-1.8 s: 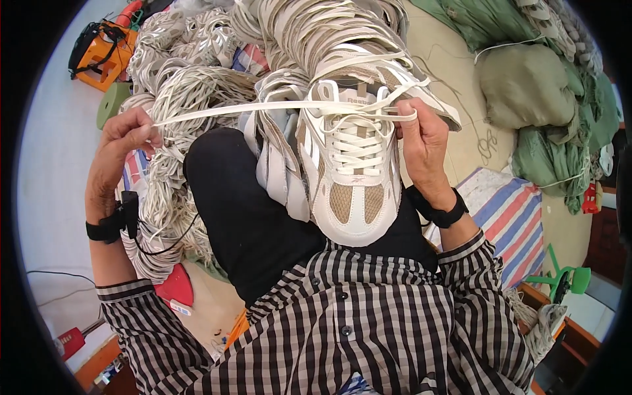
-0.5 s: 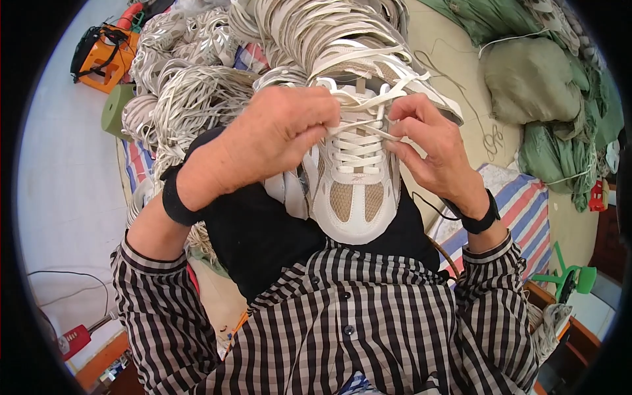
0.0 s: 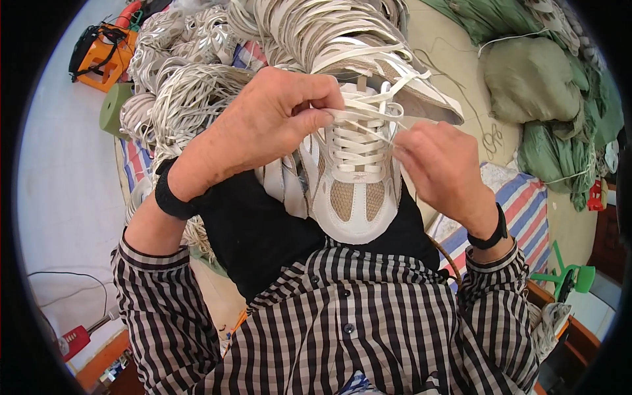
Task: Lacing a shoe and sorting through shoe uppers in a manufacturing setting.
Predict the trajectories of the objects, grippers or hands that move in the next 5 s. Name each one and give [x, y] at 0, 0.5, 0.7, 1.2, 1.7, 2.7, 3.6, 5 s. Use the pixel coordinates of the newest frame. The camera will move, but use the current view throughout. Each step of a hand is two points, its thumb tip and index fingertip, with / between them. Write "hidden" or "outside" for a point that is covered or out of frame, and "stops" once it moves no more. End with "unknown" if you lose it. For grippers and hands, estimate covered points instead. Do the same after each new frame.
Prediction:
left hand: [322, 120]/[328, 112] [314, 95]/[325, 88] [333, 102]/[342, 94] [339, 112]/[329, 103] [341, 104]/[335, 102] [309, 94]/[320, 84] [333, 104]/[341, 99] [324, 99]/[326, 80]
right hand: [403, 151]/[406, 143] [419, 111]/[414, 99] [407, 116]/[399, 103] [401, 125]/[399, 117] [397, 119]/[403, 109] [412, 110]/[409, 94] [402, 103]/[397, 87] [404, 104]/[400, 107]

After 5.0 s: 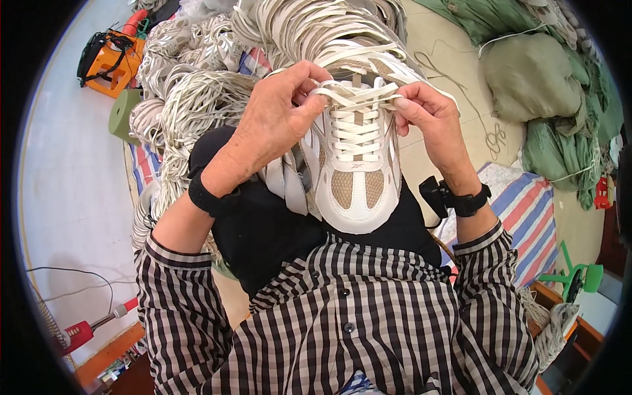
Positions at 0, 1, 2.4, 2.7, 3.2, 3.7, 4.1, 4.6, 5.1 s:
white and beige laced shoe upper: [355, 156] [356, 155] [312, 126] [332, 62] [392, 92] [398, 83] [388, 71] [388, 71] hidden
bundle of nested beige laced shoe uppers: [321, 38] [321, 38] [299, 50] [306, 48] [327, 55] [326, 58] [296, 61] [305, 57] [293, 73]
left hand: [320, 99]/[323, 82] [300, 106]/[308, 89] [328, 15]/[320, 9] [317, 20]/[313, 15] [299, 72]/[304, 57] [273, 110]/[290, 86] [274, 101]/[283, 82] [267, 90]/[276, 81] [243, 78]/[254, 74]
right hand: [397, 101]/[394, 105] [409, 86]/[400, 101] [361, 134]/[337, 92] [449, 91]/[442, 77] [429, 106]/[421, 103] [435, 85]/[427, 85] [440, 108]/[436, 117] [361, 101]/[354, 92] [319, 24]/[332, 27]

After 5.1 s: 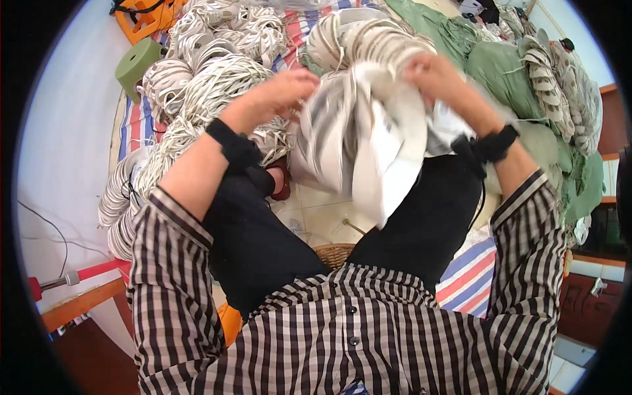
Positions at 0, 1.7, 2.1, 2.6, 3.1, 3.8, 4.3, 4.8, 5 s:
bundle of nested beige laced shoe uppers: [365, 109] [400, 164] [401, 177] [409, 180] [416, 189] [406, 189] [425, 182] [436, 197] [432, 194]
left hand: [314, 90]/[318, 90] [188, 105]/[194, 71] outside [279, 67]/[283, 2] [389, 256]/[405, 223] [365, 268]/[381, 230] [363, 271]/[366, 223] [373, 270]/[377, 223] [374, 270]/[381, 226]
right hand: [396, 76]/[401, 82] [491, 248]/[484, 254] [460, 247]/[462, 249] [458, 231]/[462, 218] [508, 209]/[513, 200] [454, 216]/[443, 213] [454, 197]/[433, 194] [468, 205]/[458, 226] [466, 236]/[452, 250]

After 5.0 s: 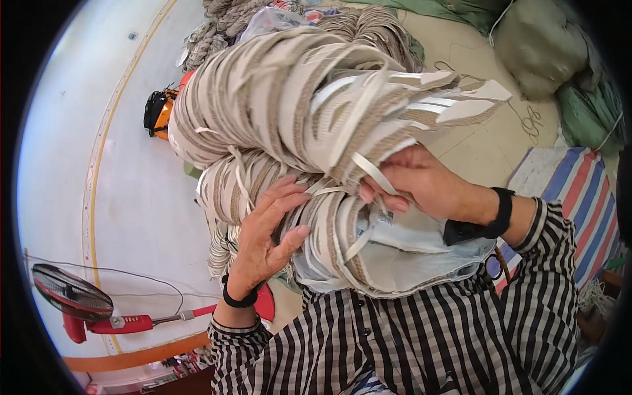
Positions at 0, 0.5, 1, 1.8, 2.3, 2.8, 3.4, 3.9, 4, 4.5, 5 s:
bundle of nested beige laced shoe uppers: [301, 158] [239, 160] [262, 171] [268, 158] [289, 151] [294, 125] [288, 141] [442, 75] [427, 72] outside [324, 23]
left hand: [304, 230]/[299, 197] [335, 193]/[344, 142] [278, 241]/[264, 227] [372, 267]/[366, 262] [357, 268]/[357, 265] [319, 257]/[319, 248] [278, 239]/[269, 214] [375, 141]/[380, 122] [373, 136]/[374, 120] [266, 29]/[284, 17] [307, 67]/[296, 73]
right hand: [367, 171]/[359, 191] [357, 190]/[362, 210] [391, 182]/[398, 202] [296, 88]/[306, 109] [378, 132]/[380, 152] [339, 129]/[333, 140] [371, 165]/[372, 173] [549, 97]/[534, 88] [523, 75]/[509, 64] outside [344, 31]/[345, 35]

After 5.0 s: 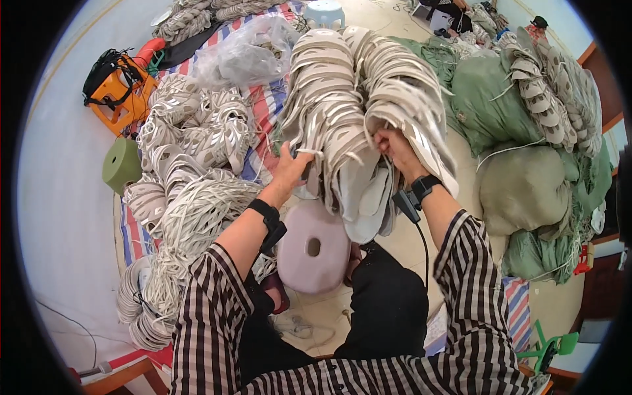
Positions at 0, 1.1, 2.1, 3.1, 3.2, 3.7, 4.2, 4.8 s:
bundle of white shoelaces: [202, 209] [202, 209] [202, 209] [197, 237] [198, 233] [187, 249] [192, 250] [186, 258]
left hand: [312, 156]/[288, 144] [222, 217]/[226, 198] [226, 354]/[207, 336] [199, 272]/[205, 269] [198, 266]/[207, 262] [186, 259]/[194, 248] [192, 262]/[198, 250] [172, 251]/[178, 240]
right hand: [377, 130]/[375, 137] [398, 227]/[392, 224] [418, 357]/[431, 329] [368, 325]/[352, 308] [327, 311]/[307, 294] [174, 223]/[167, 214] [184, 217]/[183, 207] [188, 248]/[187, 237]

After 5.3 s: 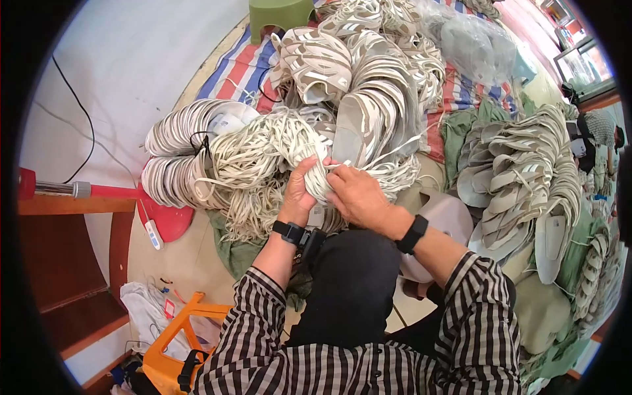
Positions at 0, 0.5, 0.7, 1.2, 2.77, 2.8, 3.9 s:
bundle of white shoelaces: [308, 163] [301, 193] [295, 204] [321, 109] [322, 130] [323, 130] [303, 132]
left hand: [314, 157]/[326, 149] [294, 170]/[302, 159] [272, 182]/[284, 170] [193, 65]/[232, 40] [288, 137]/[295, 133] [289, 139]/[296, 135] [214, 170]/[195, 183]
right hand: [332, 194]/[331, 180] [313, 231]/[306, 203] [315, 245]/[307, 231] [396, 149]/[395, 133] [417, 118]/[414, 103] [417, 118]/[415, 103] [466, 251]/[458, 221]

